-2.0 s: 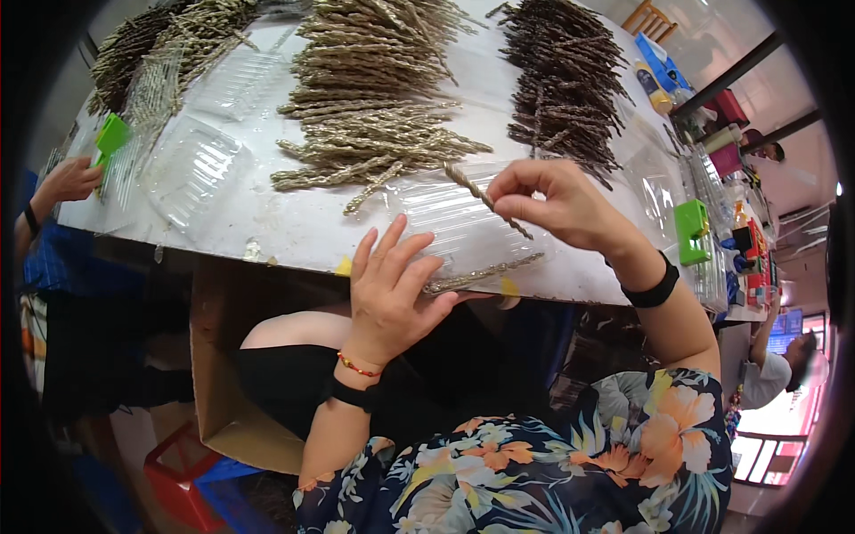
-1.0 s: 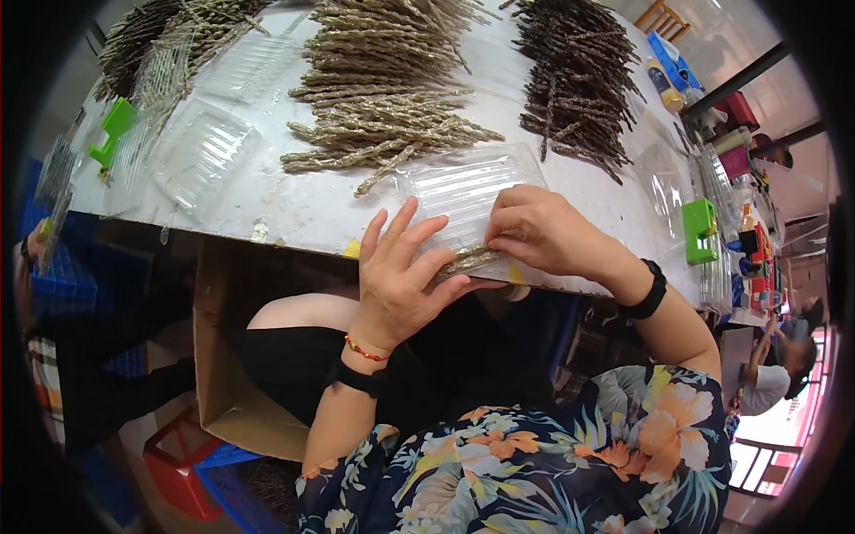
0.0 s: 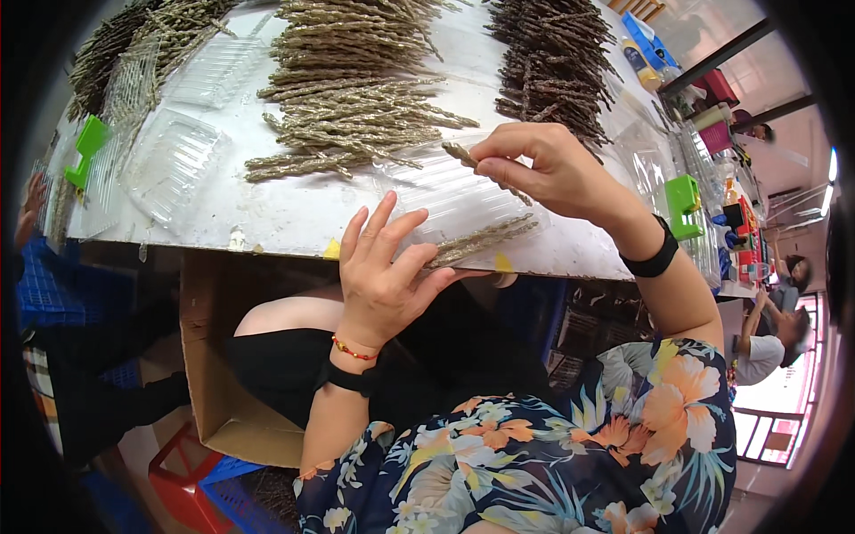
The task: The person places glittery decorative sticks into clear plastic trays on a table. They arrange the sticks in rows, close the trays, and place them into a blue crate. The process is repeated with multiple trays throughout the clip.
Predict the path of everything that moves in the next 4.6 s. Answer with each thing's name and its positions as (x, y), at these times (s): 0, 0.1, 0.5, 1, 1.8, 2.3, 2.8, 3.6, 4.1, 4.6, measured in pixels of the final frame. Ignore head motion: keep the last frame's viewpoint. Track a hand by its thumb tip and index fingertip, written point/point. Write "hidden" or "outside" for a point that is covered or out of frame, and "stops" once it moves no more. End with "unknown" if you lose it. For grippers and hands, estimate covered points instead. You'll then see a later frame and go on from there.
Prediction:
gold glitter stick: (486, 172) (487, 181) (465, 233) (470, 225) stops
gold glitter stick: hidden hidden hidden hidden hidden hidden (450, 194) (467, 205) stops
gold glitter stick: hidden hidden hidden hidden hidden hidden (471, 180) (460, 189) (495, 150) (497, 167)
left hand: (447, 268)/(428, 256) (445, 269)/(426, 250) (452, 270)/(421, 233) (448, 269)/(418, 229) (442, 270)/(425, 228) (441, 268)/(427, 231) (449, 271)/(411, 227) (447, 264)/(422, 222) stops
right hand: (479, 169)/(472, 157) (481, 181)/(473, 170) (456, 232)/(455, 226) (414, 129)/(413, 120) (497, 200)/(497, 197) (400, 131)/(404, 123) (523, 180)/(527, 174) (483, 185)/(485, 181) (525, 161)/(525, 158) (512, 176)/(514, 171)

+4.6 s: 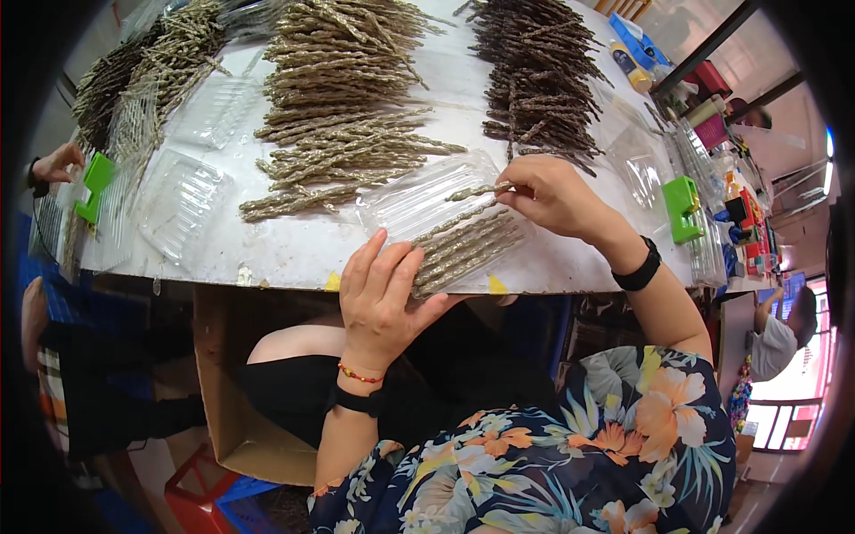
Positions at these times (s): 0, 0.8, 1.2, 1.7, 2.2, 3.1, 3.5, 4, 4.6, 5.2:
clear ribbed plastic tray: (444, 224) (441, 227) (444, 226) (439, 230) (439, 233) (508, 247) (548, 237) stops
gold glitter stick: (488, 191) (447, 233) (447, 233) (447, 233) (447, 233) (447, 233) hidden hidden hidden hidden
gold glitter stick: hidden hidden hidden (344, 190) (447, 231) (548, 241) stops
dark brown glitter stick: hidden hidden hidden hidden hidden hidden hidden (534, 129) (565, 159) (544, 192)
dark brown glitter stick: hidden hidden hidden hidden hidden hidden hidden hidden (565, 164) (530, 200)
left hand: (444, 292)/(417, 251) (429, 295)/(426, 277) (428, 293)/(428, 282) (427, 292)/(428, 281) (426, 295)/(407, 271) (466, 307)/(475, 286) (507, 288)/(515, 269) (499, 291)/(511, 271) (525, 303)/(517, 238) (526, 304)/(519, 241)
right hand: (503, 198)/(506, 193) (487, 268)/(478, 258) (482, 264)/(484, 257) (358, 177)/(361, 172) (500, 248)/(501, 240) (572, 171)/(569, 166) (549, 151)/(548, 144) (535, 125)/(535, 121) (563, 178)/(562, 167) (539, 206)/(541, 188)

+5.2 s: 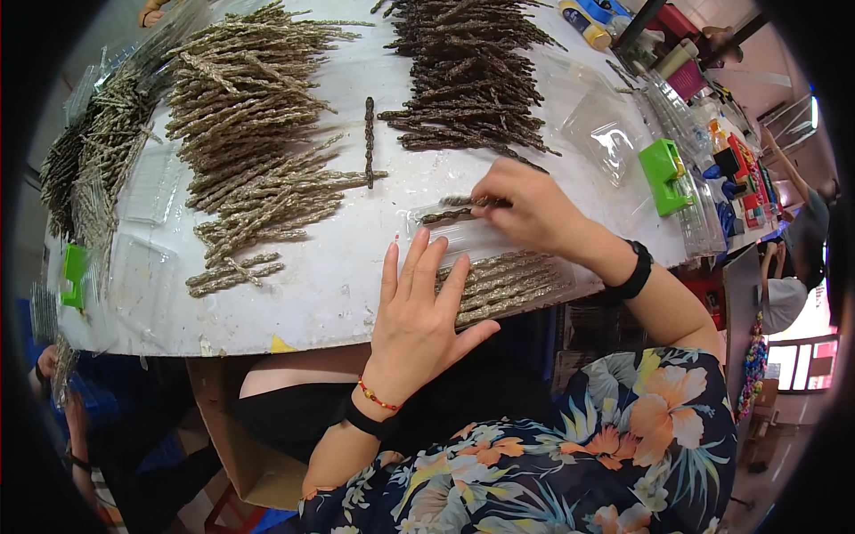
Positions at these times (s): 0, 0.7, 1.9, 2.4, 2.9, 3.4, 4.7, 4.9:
dark brown glitter stick: (481, 202) (450, 215) (473, 211) stops
dark brown glitter stick: (468, 212) (450, 225) (474, 219) stops
dark brown glitter stick: hidden hidden hidden hidden hidden (467, 137) (486, 237) (486, 237)
dark brown glitter stick: hidden hidden hidden hidden hidden hidden (495, 142) (502, 188)
right hand: (484, 214)/(483, 193) (462, 226)/(462, 222) (512, 218)/(502, 207) (508, 225)/(507, 220) (509, 226)/(508, 223) (477, 137)/(482, 134) (496, 145)/(498, 140) (512, 190)/(504, 183)

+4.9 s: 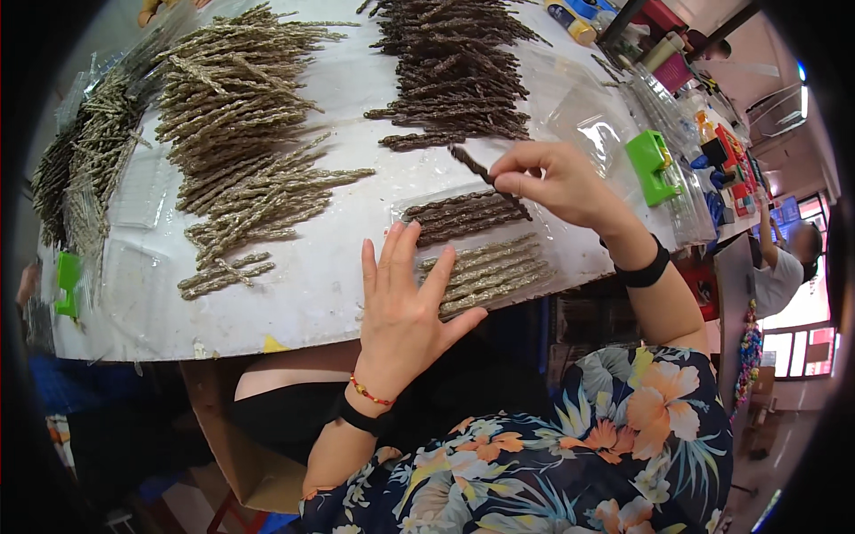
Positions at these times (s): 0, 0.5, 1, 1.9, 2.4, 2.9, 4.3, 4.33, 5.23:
dark brown glitter stick: (490, 180) (474, 244) (483, 240) (483, 240) (483, 240) (483, 240) (483, 240) (483, 240) hidden
dark brown glitter stick: hidden hidden (432, 140) (445, 164) (444, 154) (471, 194) (464, 195) (464, 195) hidden
left hand: (470, 312)/(452, 252) (472, 314)/(443, 251) (473, 309)/(436, 244) unknown
right hand: (501, 182)/(493, 175) (483, 242)/(482, 236) (440, 142)/(439, 130) (599, 81)/(606, 65) (466, 159)/(464, 149) (497, 194)/(492, 184) (649, 145)/(655, 133) (667, 140)/(671, 125) (597, 197)/(551, 189)

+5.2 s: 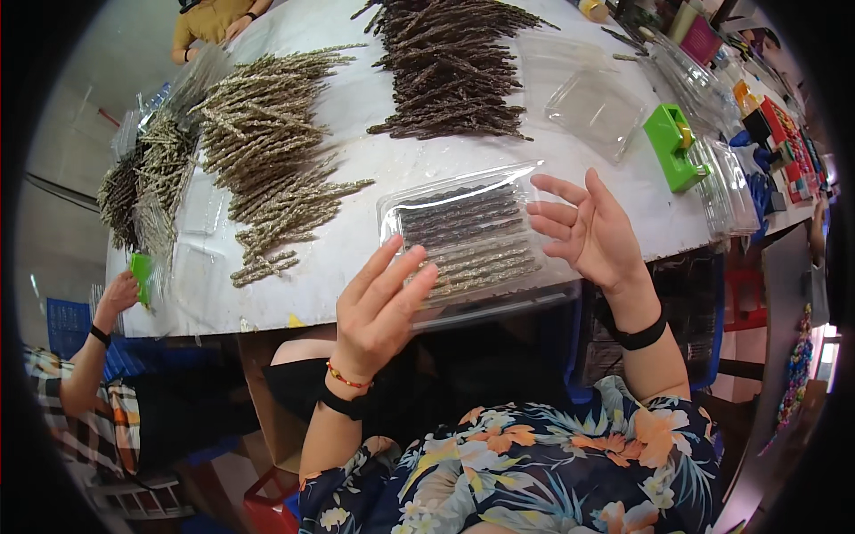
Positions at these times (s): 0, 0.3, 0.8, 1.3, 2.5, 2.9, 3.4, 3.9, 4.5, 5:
clear ribbed plastic tray: (468, 247) (466, 239) (456, 246) (454, 232) (637, 272) (669, 258) (669, 254) (672, 259) (679, 299) (667, 296)
clear plastic tray lid: (474, 243) (465, 234) (456, 244) (453, 228) (632, 272) (664, 258) (664, 253) (668, 259) (677, 300) (665, 296)
left hand: (429, 297)/(429, 268) (432, 298)/(437, 255) (423, 276)/(408, 220) (403, 230)/(400, 197) (623, 255)/(624, 231) (659, 243)/(654, 222) (673, 241)/(673, 218) (676, 251)/(675, 223) (671, 303)/(668, 273) (661, 305)/(661, 274)
right hand: (578, 186)/(532, 182) (522, 209)/(533, 181) (507, 229)/(512, 190) (499, 208)/(501, 204) (692, 152)/(687, 159) (668, 376)/(659, 384) (662, 292)/(674, 267) (675, 271)/(678, 245) (728, 265)/(725, 257) (673, 197)/(670, 205)

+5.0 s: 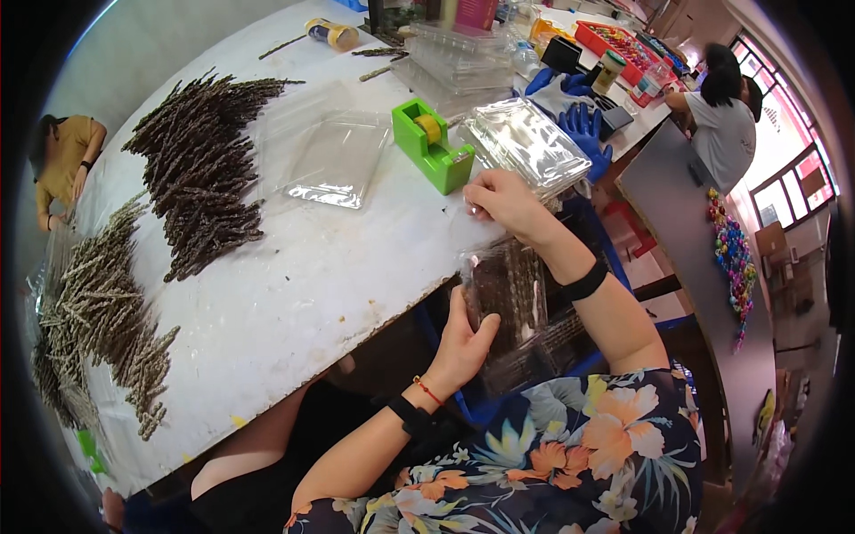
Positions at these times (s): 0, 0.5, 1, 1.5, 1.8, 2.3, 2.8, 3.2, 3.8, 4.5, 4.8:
clear ribbed plastic tray: (505, 296) (491, 339) (465, 390) (446, 366) (477, 348) (499, 374) (510, 360) hidden hidden hidden hidden
clear plastic tray lid: (505, 296) (491, 339) (465, 390) (446, 366) (477, 348) (499, 374) (510, 360) hidden hidden hidden hidden
clear ribbed plastic tray: (125, 446) (125, 446) (125, 446) (125, 446) (125, 446) (125, 446) (125, 446) (125, 446) (125, 446) (151, 481) (195, 410)
left hand: (496, 314)/(482, 281) (490, 375)/(514, 360) (463, 423)/(482, 409) (428, 365)/(422, 346) (416, 364)/(404, 349) (368, 393)/(365, 380) (319, 407)/(321, 393) (197, 475)/(192, 460) (257, 504)/(253, 506) (193, 481)/(185, 489) (262, 418)/(237, 419)
right hand: (462, 193)/(465, 202) (511, 333)/(506, 316) (510, 427)/(484, 344) (486, 367)/(470, 363) (500, 357)/(494, 339) (510, 368)/(502, 357) (491, 391)/(483, 383) (418, 358)/(408, 352) (291, 370)/(271, 332) (271, 368)/(251, 347) (211, 395)/(198, 383)

